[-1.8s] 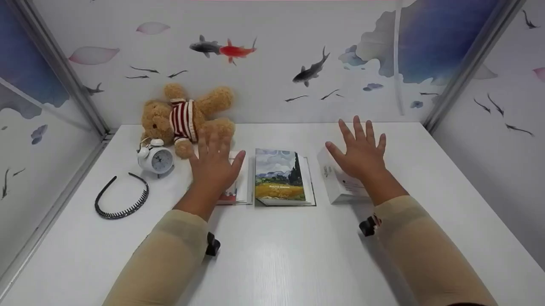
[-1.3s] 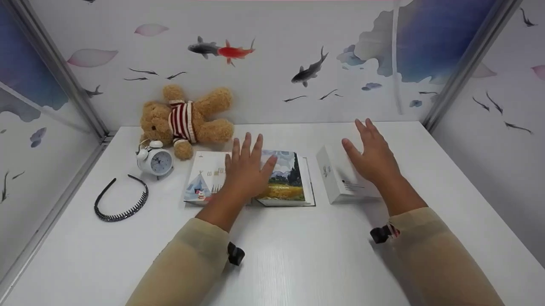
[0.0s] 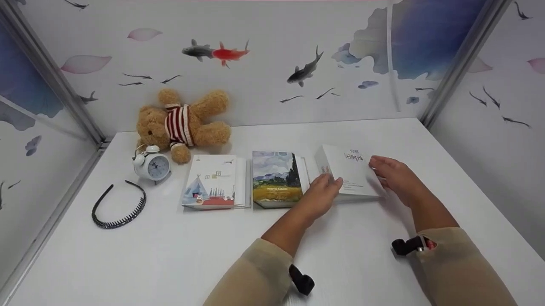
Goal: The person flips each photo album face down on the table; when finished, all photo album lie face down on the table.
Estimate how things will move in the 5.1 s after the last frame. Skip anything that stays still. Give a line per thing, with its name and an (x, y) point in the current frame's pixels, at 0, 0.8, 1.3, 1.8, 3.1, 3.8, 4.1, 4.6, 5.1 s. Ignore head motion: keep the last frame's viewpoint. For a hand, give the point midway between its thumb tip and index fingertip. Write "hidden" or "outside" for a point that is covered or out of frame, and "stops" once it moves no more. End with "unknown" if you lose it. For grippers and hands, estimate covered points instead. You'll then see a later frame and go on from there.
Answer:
white photo album: (350, 173) (343, 167) (339, 163) (341, 161) (343, 167) (341, 171) (347, 170) stops
left hand: (338, 176) (335, 168) (333, 162) (342, 158) (348, 187) (349, 192) (339, 178) (289, 161) (259, 162)
right hand: (373, 159) (357, 163) (351, 156) (354, 148) (366, 155) (365, 165) (356, 155) (308, 159) (292, 161)

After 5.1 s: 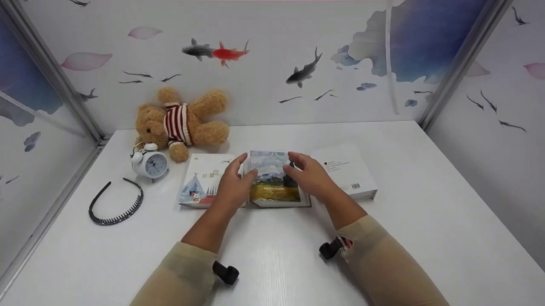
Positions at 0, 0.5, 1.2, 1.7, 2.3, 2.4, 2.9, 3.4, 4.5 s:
landscape painting photo album: (277, 178) (275, 178) (273, 173) (275, 171) (272, 167) (272, 167) (278, 167) (280, 168) (280, 176)
left hand: (257, 162) (260, 176) (259, 165) (262, 158) (272, 160) (272, 159) (274, 166) (277, 182) (278, 188)
right hand: (290, 161) (291, 167) (287, 169) (279, 162) (283, 151) (283, 152) (290, 152) (300, 153) (300, 172)

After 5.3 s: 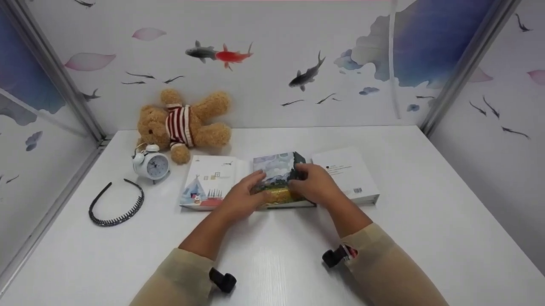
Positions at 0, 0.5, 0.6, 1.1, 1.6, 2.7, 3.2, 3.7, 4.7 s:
photo album with tent illustration: (213, 182) (213, 182) (213, 182) (213, 182) (212, 177) (216, 170) (218, 173) (220, 174) (219, 182)
left hand: (273, 181) (208, 167) (197, 170) (195, 185) (196, 183) (216, 167) (214, 170) (216, 173) (219, 191)
right hand: (295, 173) (250, 177) (244, 177) (233, 180) (229, 182) (225, 166) (227, 167) (233, 165) (241, 178)

